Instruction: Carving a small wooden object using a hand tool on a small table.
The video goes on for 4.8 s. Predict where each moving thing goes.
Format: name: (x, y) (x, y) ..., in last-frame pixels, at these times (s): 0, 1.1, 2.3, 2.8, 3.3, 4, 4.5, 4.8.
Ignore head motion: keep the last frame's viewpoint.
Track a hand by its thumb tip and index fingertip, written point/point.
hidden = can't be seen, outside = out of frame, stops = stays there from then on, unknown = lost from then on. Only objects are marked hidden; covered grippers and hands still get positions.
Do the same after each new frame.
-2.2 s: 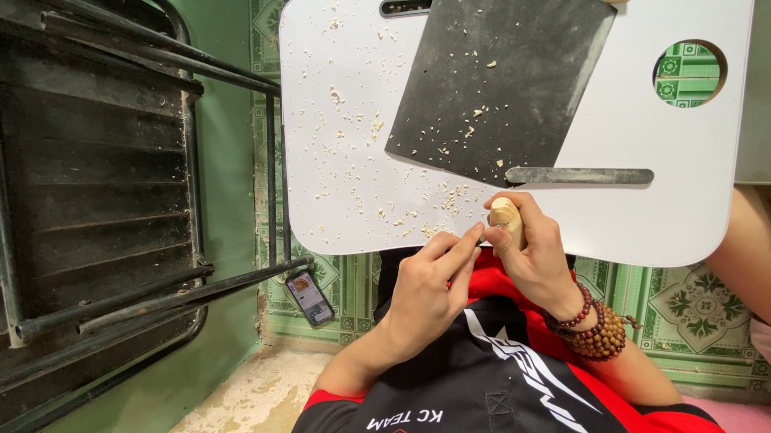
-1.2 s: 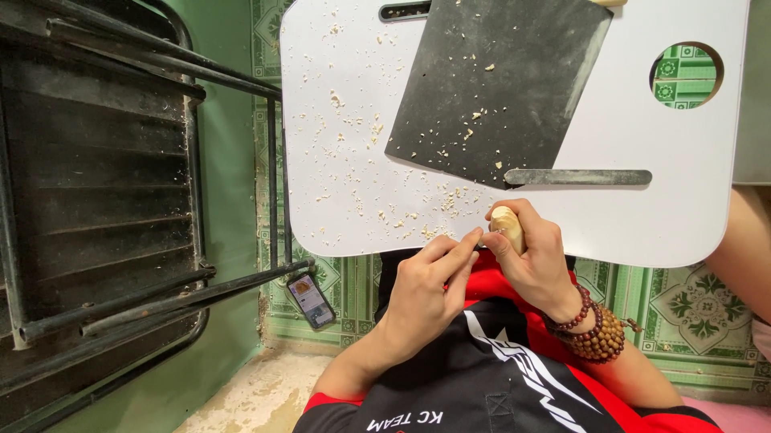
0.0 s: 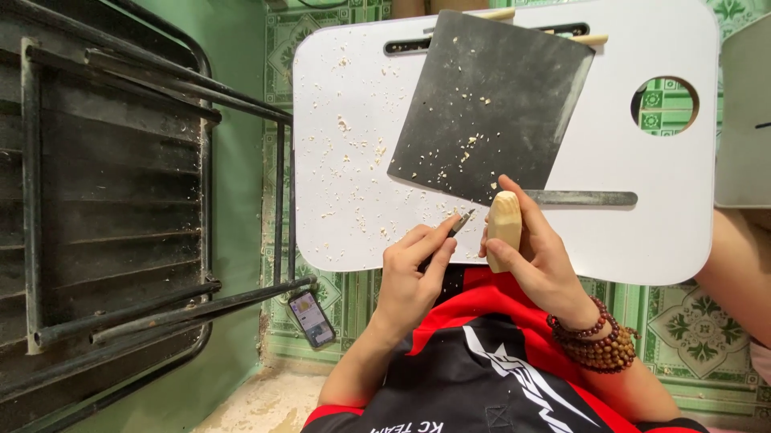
small pale wooden block: (504, 229) (504, 230) (501, 223) (498, 239) (495, 244) (492, 242) (495, 245) (499, 242)
black-handled carving knife: (454, 230) (462, 243) (471, 242) (468, 260) (466, 262) (463, 266) (466, 275) (470, 272)
left hand: (451, 243)/(460, 216) (462, 257)/(471, 232) (466, 251)/(481, 229) (465, 268)/(477, 245) (462, 270)/(474, 251) (460, 273)/(473, 253) (464, 287)/(476, 267) (467, 284)/(478, 262)
right hand: (493, 243)/(503, 180) (487, 245)/(491, 197) (487, 230)/(481, 196) (485, 245)/(479, 219) (482, 247)/(476, 229) (481, 248)/(472, 230) (477, 254)/(474, 234) (480, 249)/(480, 237)

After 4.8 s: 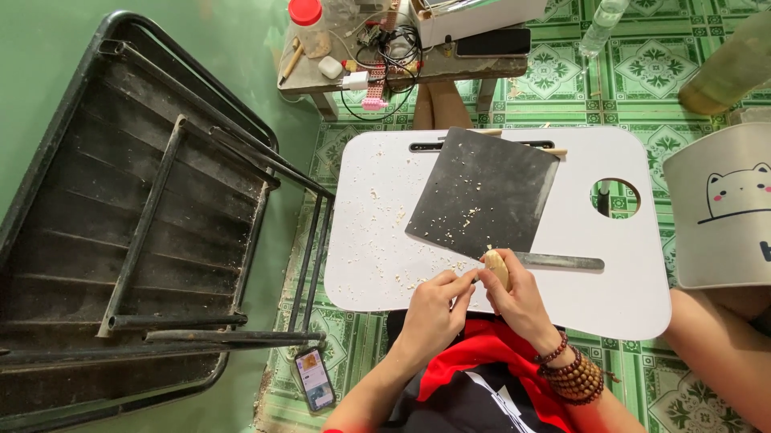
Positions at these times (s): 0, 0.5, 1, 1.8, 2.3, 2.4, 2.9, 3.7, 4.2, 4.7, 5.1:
right hand: (481, 273)/(481, 267) (483, 266)/(484, 256) (486, 266)/(487, 267) (483, 269)/(486, 262) (483, 268)/(486, 270) (484, 266)/(484, 273) (485, 273)/(489, 268) (483, 278)/(491, 269) (485, 275)/(491, 281) (483, 284)/(489, 269) (485, 284)/(491, 277)

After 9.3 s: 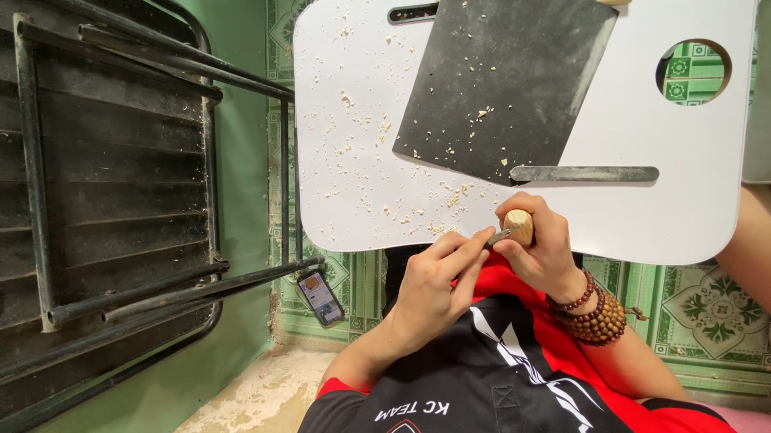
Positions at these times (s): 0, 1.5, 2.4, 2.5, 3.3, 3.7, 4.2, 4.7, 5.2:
right hand: (493, 245)/(500, 213) (485, 232)/(491, 229) (494, 234)/(496, 219) (493, 234)/(495, 220) (492, 243)/(497, 214) (489, 237)/(494, 227) (496, 250)/(490, 194) (493, 234)/(501, 202) (485, 274)/(494, 225)

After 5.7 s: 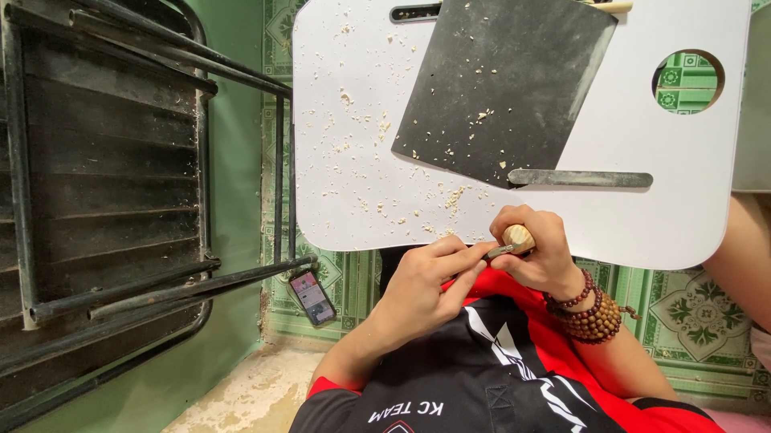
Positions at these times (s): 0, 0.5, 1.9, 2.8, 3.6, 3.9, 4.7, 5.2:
right hand: (486, 266)/(494, 236) (491, 259)/(492, 236) (494, 250)/(491, 261) (491, 257)/(494, 246) (487, 257)/(494, 239) (488, 250)/(495, 240) (488, 256)/(498, 244) (491, 253)/(499, 249)

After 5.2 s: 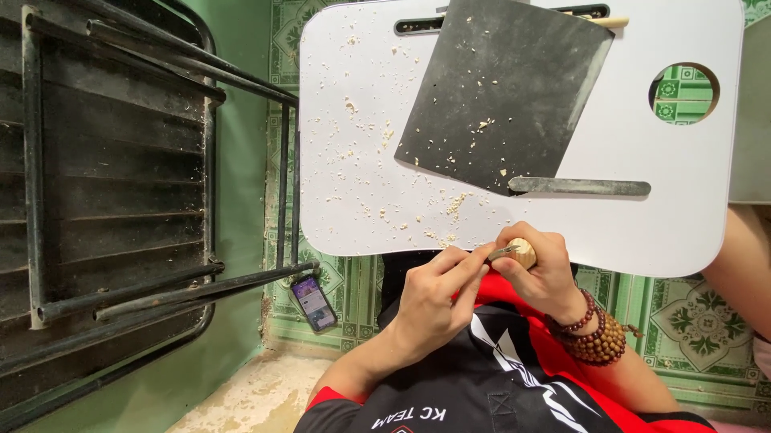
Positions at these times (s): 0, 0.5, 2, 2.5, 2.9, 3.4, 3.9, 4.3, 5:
small pale wooden block: (522, 253) (519, 255) (540, 235) (541, 231) (538, 231) (562, 219) (559, 204) (677, 104) (393, 267)
black-handled carving knife: (496, 255) (496, 262) (523, 237) (524, 230) (521, 231) (521, 236) (511, 220) (551, 23) hidden
left hand: (482, 267)/(497, 248) (482, 274)/(495, 260) (296, 312)/(282, 326) (293, 283)/(287, 286) (294, 279)/(286, 286) (292, 307)/(288, 313) (413, 300)/(421, 298) (531, 53)/(528, 40) outside
right hand: (492, 258)/(500, 256) (486, 271)/(498, 256) (545, 209)/(538, 204) (546, 204)/(539, 198) (540, 205)/(534, 199) (544, 215)/(556, 196) (530, 204)/(529, 193) (642, 70)/(653, 49) (375, 282)/(344, 251)

